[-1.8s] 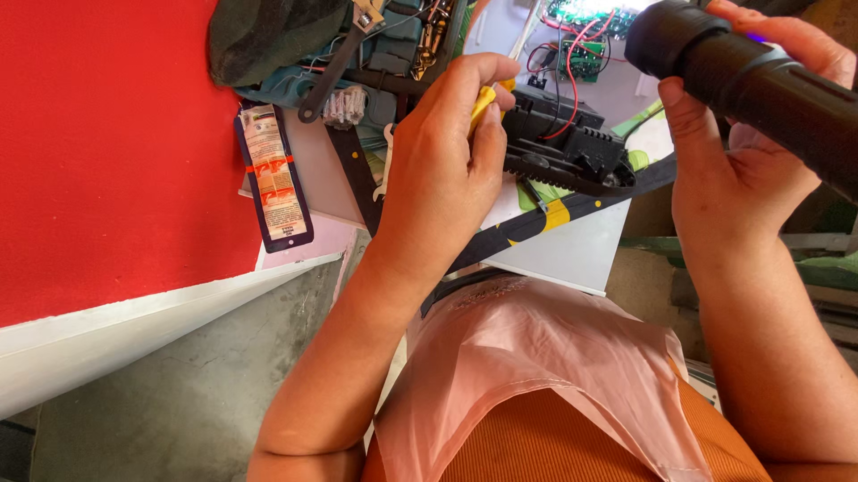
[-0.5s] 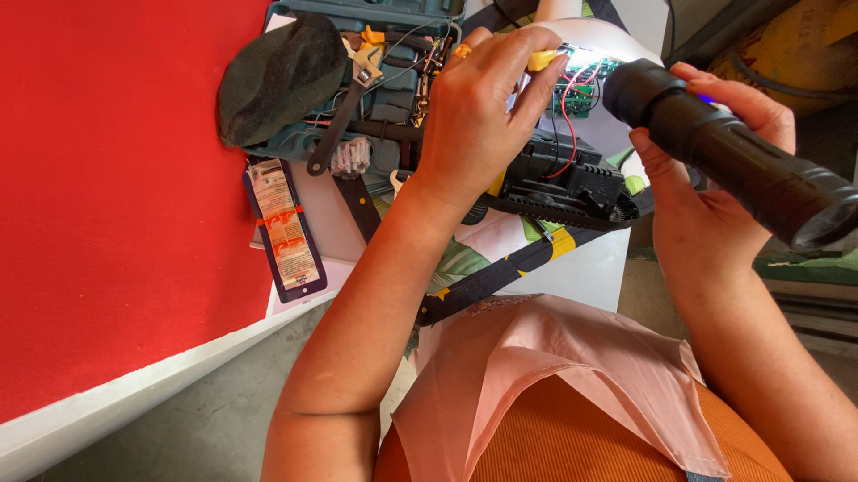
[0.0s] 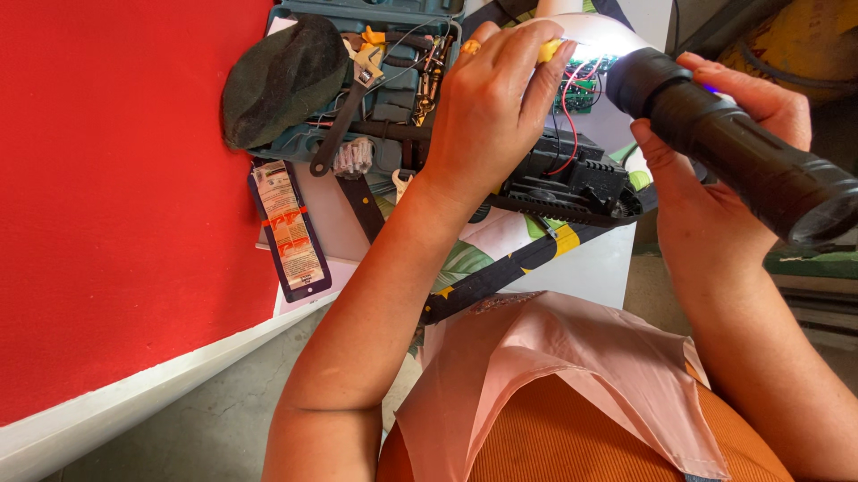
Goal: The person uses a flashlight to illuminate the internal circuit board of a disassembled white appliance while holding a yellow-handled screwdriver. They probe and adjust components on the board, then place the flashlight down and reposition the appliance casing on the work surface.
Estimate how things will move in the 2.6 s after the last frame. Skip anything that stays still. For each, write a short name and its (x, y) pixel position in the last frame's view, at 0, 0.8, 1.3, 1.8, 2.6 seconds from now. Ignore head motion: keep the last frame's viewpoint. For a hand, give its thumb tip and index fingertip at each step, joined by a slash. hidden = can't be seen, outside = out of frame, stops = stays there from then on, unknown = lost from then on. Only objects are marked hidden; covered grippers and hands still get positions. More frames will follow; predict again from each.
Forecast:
black flashlight: (731, 145) (747, 131) (740, 113) (740, 111) (742, 142)
yellow-handled screwdriver: (552, 51) (548, 60) (555, 74) (547, 57) (575, 61)
left hand: (570, 51)/(557, 30) (559, 63)/(553, 38) (563, 81)/(561, 50) (558, 64)/(552, 40) (583, 67)/(582, 34)
right hand: (643, 136)/(709, 95) (659, 133)/(731, 95) (665, 129)/(738, 83) (668, 127)/(741, 80) (664, 139)/(728, 99)

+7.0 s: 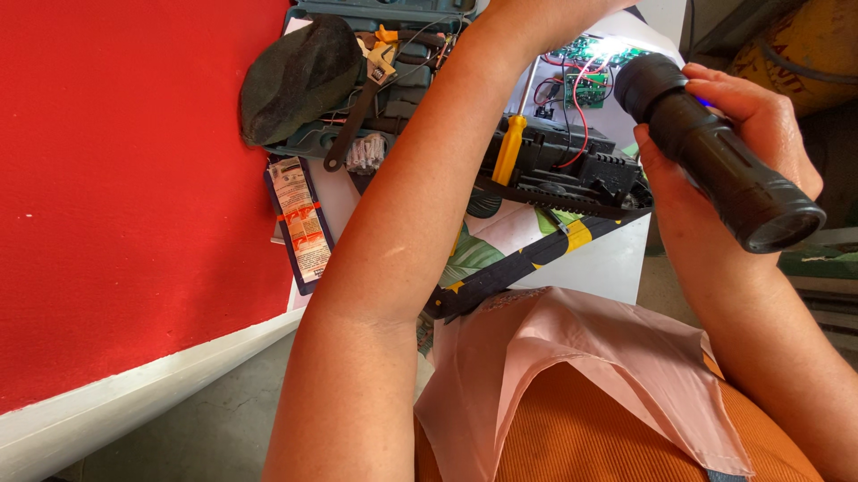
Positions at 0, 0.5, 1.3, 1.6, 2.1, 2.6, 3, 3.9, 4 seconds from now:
black flashlight: (713, 151) (709, 149) (700, 147) (682, 152) (705, 142) (712, 144) (719, 136) stops
yellow-handled screwdriver: hidden hidden (474, 58) (524, 92) (542, 58) (546, 46) (551, 48) (561, 77) (561, 87)
right hand: (654, 136)/(697, 114) (647, 134)/(691, 111) (633, 131)/(681, 107) (631, 133)/(673, 105) (635, 125)/(686, 93) (631, 125)/(686, 87) stops

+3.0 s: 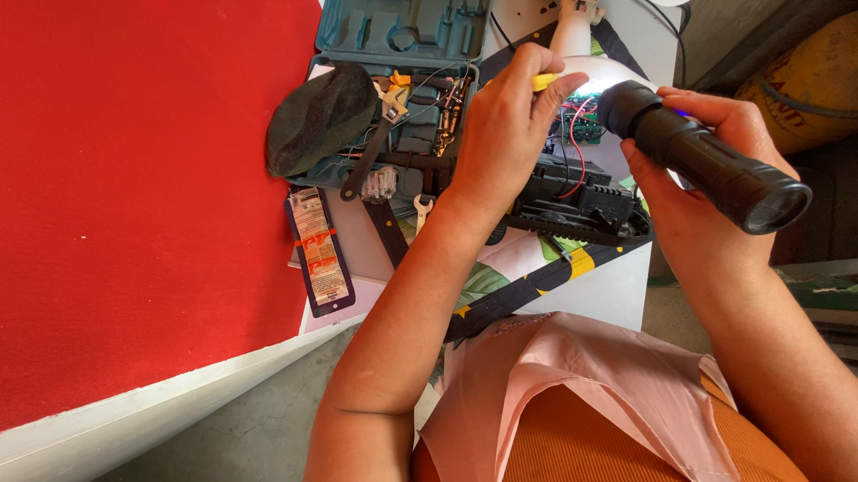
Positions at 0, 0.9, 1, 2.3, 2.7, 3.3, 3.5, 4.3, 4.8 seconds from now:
black flashlight: (700, 154) (697, 154) (694, 154) (705, 159) (701, 142) (531, 167) (528, 167) (548, 166) (566, 147)
yellow-handled screwdriver: (547, 82) (557, 106) (558, 115) (554, 104) (482, 130) (488, 140) (485, 139) (513, 154) (533, 139)
left hand: (580, 75)/(551, 70) (579, 100)/(569, 82) (582, 112)/(572, 89) (581, 97)/(569, 91) (528, 110)/(536, 85) (555, 184)/(536, 132) (549, 179)/(533, 128) (564, 178)/(558, 131) (578, 159)/(577, 105)
right hand: (628, 142)/(672, 111) (623, 144)/(669, 104) (624, 144)/(669, 109) (638, 146)/(682, 105) (625, 138)/(663, 93) (593, 138)/(607, 63) (585, 115)/(580, 71) (563, 115)/(577, 90) (543, 87)/(564, 69)

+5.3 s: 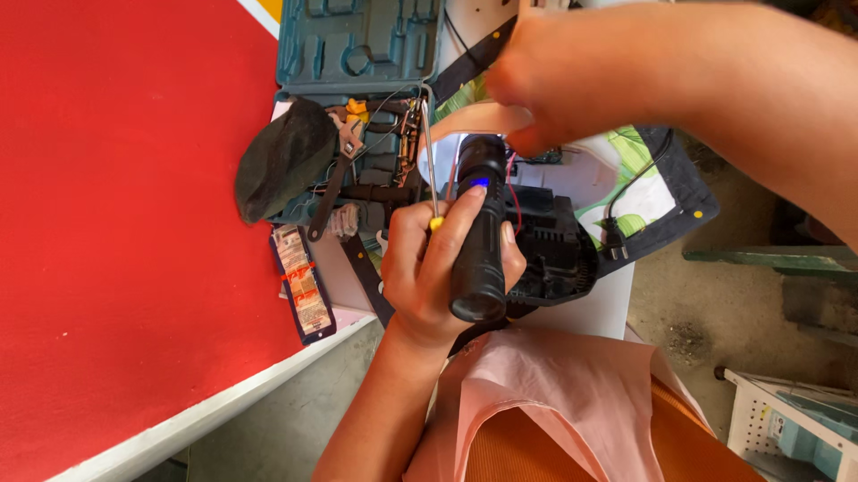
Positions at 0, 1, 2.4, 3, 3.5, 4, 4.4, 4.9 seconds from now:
black flashlight: (480, 228) (478, 250) (427, 255) (399, 275) (410, 278) (419, 282) (422, 272) (424, 271)
yellow-handled screwdriver: (434, 210) (436, 243) (368, 250) (338, 266) (351, 262) (362, 265) (367, 258) (368, 256)
white appliance casing with circuit board: (526, 163) (512, 169) (502, 184) (518, 172) (522, 139) (518, 143) (519, 133) (513, 143)
left hand: (502, 225)/(478, 189) (503, 245)/(476, 221) (457, 250)/(412, 233) (432, 267)/(388, 260) (442, 269)/(399, 260) (453, 274)/(411, 263) (456, 265)/(415, 255) (458, 262)/(415, 250)
right hand: (530, 147)/(538, 114) (516, 142)/(495, 109) (528, 158)/(521, 124) (518, 193)/(519, 138) (496, 177)/(498, 89) (502, 189)/(534, 89) (494, 176)/(519, 85) (496, 178)/(510, 104)

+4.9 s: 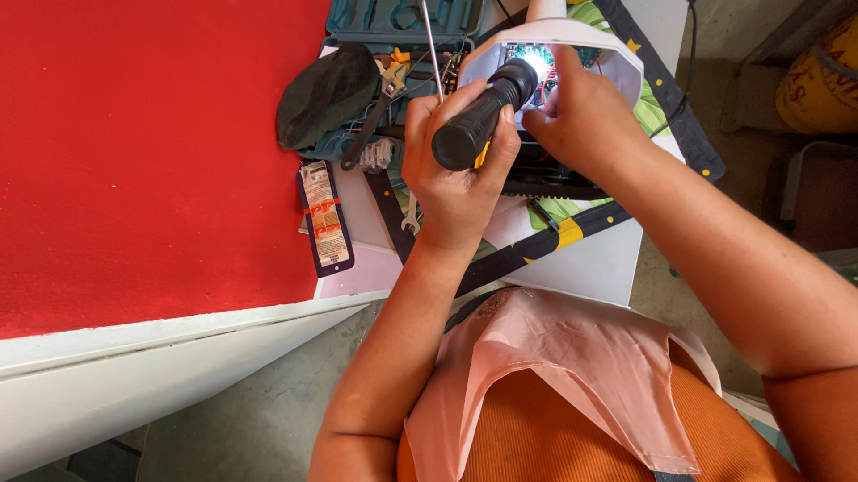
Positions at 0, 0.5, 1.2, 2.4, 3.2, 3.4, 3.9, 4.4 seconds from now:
black flashlight: (484, 114) (625, 142) (640, 130) (666, 109) (662, 111) (660, 109) (663, 100) (677, 106)
yellow-handled screwdriver: (440, 91) (463, 115) (504, 64) (523, 68) (529, 87) (530, 80) (518, 71) (523, 80)
left hand: (513, 110)/(483, 83) (507, 124)/(491, 78) (520, 67)/(511, 46) (535, 70)/(525, 48) (532, 98)/(535, 54) (538, 87)/(533, 52) (530, 76)/(525, 51) (535, 82)/(531, 56)
right hand: (530, 115)/(551, 47) (566, 119)/(596, 71) (570, 114)/(607, 75) (583, 104)/(622, 52) (581, 102)/(621, 52) (581, 103)/(618, 53) (581, 97)/(618, 45) (594, 100)/(630, 50)

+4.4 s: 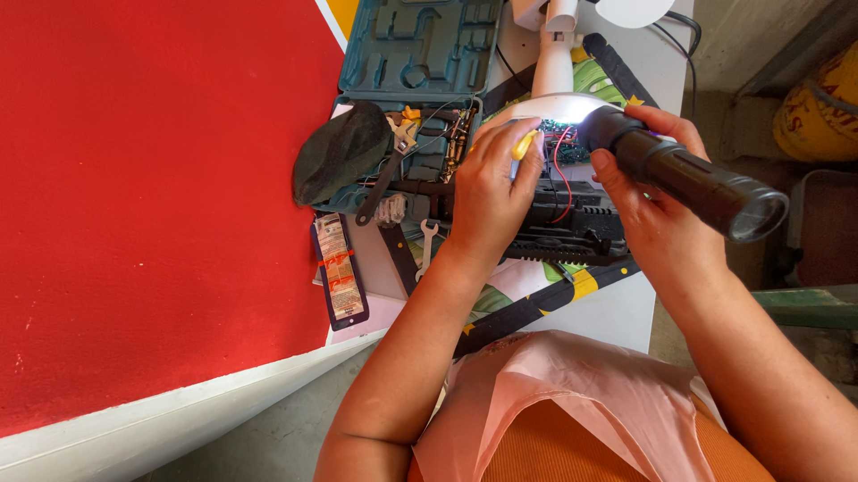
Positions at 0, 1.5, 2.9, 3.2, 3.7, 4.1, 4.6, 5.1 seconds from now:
black flashlight: (678, 171) (658, 195) (630, 224) (635, 227) (647, 221) (658, 221) (643, 183) (524, 209)
yellow-handled screwdriver: (527, 142) (523, 144) (530, 139) (544, 136) (554, 126) (531, 132) (568, 189) (470, 172)
left hand: (538, 144)/(534, 120) (536, 145)/(532, 120) (544, 143)/(542, 120) (557, 141)/(556, 116) (568, 131)/(566, 108) (551, 128)/(553, 105) (600, 215)/(608, 155) (570, 210)/(532, 176)
right hand: (597, 163)/(629, 117) (584, 180)/(622, 137) (582, 203)/(624, 167) (588, 210)/(625, 172) (593, 203)/(634, 164) (601, 202)/(645, 164) (589, 184)/(607, 159) (591, 137)/(586, 91)

